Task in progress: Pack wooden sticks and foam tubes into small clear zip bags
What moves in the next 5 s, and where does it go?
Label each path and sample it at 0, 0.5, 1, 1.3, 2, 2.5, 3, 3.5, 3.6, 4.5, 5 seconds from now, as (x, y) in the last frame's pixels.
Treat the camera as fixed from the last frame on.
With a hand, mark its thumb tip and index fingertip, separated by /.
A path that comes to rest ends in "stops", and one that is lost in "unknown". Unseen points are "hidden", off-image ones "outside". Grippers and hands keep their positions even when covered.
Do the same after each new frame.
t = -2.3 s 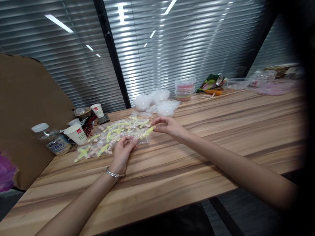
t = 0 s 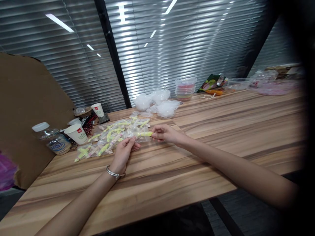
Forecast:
yellow foam tube: (146, 134) (144, 134) (143, 136) (141, 135) (140, 137) (139, 136) (139, 136) (139, 137) (139, 137) (137, 138) (136, 139)
left hand: (136, 137)/(138, 141) (139, 139)/(141, 143) (138, 138)/(142, 144) (136, 137)/(137, 140) (136, 138)/(133, 133) (136, 138)/(132, 133) (138, 139)/(134, 135) (140, 140)/(136, 140) stops
right hand: (151, 137)/(153, 137) (151, 135)/(152, 133) (149, 137)/(152, 136) (149, 136)/(149, 135) (148, 142)/(144, 136) (148, 140)/(145, 136) (149, 139)/(145, 136) (151, 141)/(147, 137) (151, 142)/(148, 138) (149, 143)/(147, 142) (148, 146)/(143, 142)

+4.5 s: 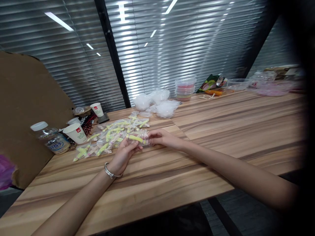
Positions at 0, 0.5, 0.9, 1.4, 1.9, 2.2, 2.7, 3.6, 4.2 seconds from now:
left hand: (139, 142)/(137, 141) (140, 141)/(136, 141) (140, 142)/(137, 141) (139, 142)/(138, 141) (137, 139)/(139, 139) (133, 135)/(141, 136) (134, 136)/(140, 137) stops

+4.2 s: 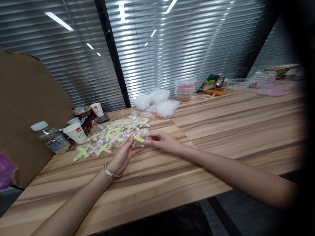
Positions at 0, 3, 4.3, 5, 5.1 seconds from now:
yellow foam tube: (139, 139) (145, 142) (152, 152) (155, 156) (156, 157)
small clear zip bag with sticks: (140, 138) (145, 142) (152, 151) (155, 155) (156, 156)
left hand: (135, 137)/(137, 139) (143, 143)/(143, 140) (150, 152)/(148, 139) (152, 155)/(148, 150) (153, 156)/(148, 152)

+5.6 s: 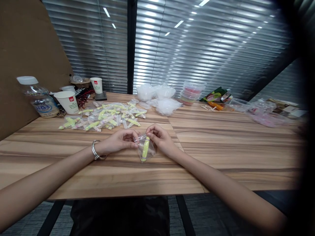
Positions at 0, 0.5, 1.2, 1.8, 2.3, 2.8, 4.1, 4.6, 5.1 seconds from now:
yellow foam tube: (146, 149) (145, 149) (146, 150) (145, 148) (139, 150) (139, 151) (139, 148) (139, 148) (142, 145)
small clear zip bag with sticks: (146, 147) (145, 148) (146, 149) (145, 147) (139, 150) (138, 150) (139, 146) (139, 146) (142, 144)
left hand: (139, 147)/(138, 144) (139, 145)/(138, 145) (138, 146)/(139, 144) (139, 144)/(142, 140) (139, 147)/(143, 142) (139, 147)/(144, 143) (137, 136)/(138, 130) (138, 137)/(138, 131) (137, 135)/(137, 136)

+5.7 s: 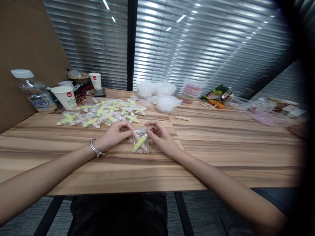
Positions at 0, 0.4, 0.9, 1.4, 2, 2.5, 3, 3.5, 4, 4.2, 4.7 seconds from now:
yellow foam tube: (140, 142) (139, 140) (140, 141) (139, 142) (137, 143) (138, 146) (138, 148) (137, 151) stops
small clear zip bag with sticks: (140, 141) (138, 139) (140, 140) (139, 141) (138, 142) (139, 144) (139, 146) (138, 149) stops
left hand: (134, 132)/(133, 133) (132, 130)/(131, 132) (137, 132)/(136, 134) (137, 132)/(135, 134) (136, 133)/(134, 135) (139, 136)/(138, 137) (139, 137)/(138, 139) (140, 139)/(138, 141) stops
right hand: (148, 131)/(146, 125) (146, 130)/(147, 135) (147, 131)/(147, 136) (147, 131)/(147, 137) (146, 133)/(146, 138) (144, 136)/(144, 140) (143, 137)/(143, 141) (142, 139)/(140, 139) stops

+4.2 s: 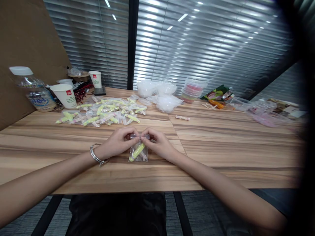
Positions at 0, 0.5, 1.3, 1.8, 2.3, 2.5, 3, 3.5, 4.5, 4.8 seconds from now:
yellow foam tube: (138, 151) (137, 151) (138, 149) (139, 147) (139, 141) (139, 141) (140, 140) (138, 144) (138, 151) (137, 147)
small clear zip bag with sticks: (139, 149) (139, 148) (140, 147) (140, 146) (139, 141) (140, 141) (140, 140) (139, 143) (139, 148) (138, 146)
left hand: (141, 138)/(140, 141) (141, 138)/(140, 141) (140, 134)/(139, 138) (140, 134)/(138, 137) (138, 130)/(136, 133) (137, 130)/(137, 132) (135, 129)/(135, 131) (139, 132)/(137, 135) (141, 137)/(139, 140) (140, 135)/(137, 138)
right hand: (142, 139)/(141, 140) (141, 138)/(141, 140) (144, 137)/(145, 138) (144, 135)/(144, 137) (147, 131)/(149, 136) (148, 131)/(149, 136) (147, 131)/(149, 136) (146, 133)/(149, 138) (142, 137)/(142, 140) (143, 135)/(145, 139)

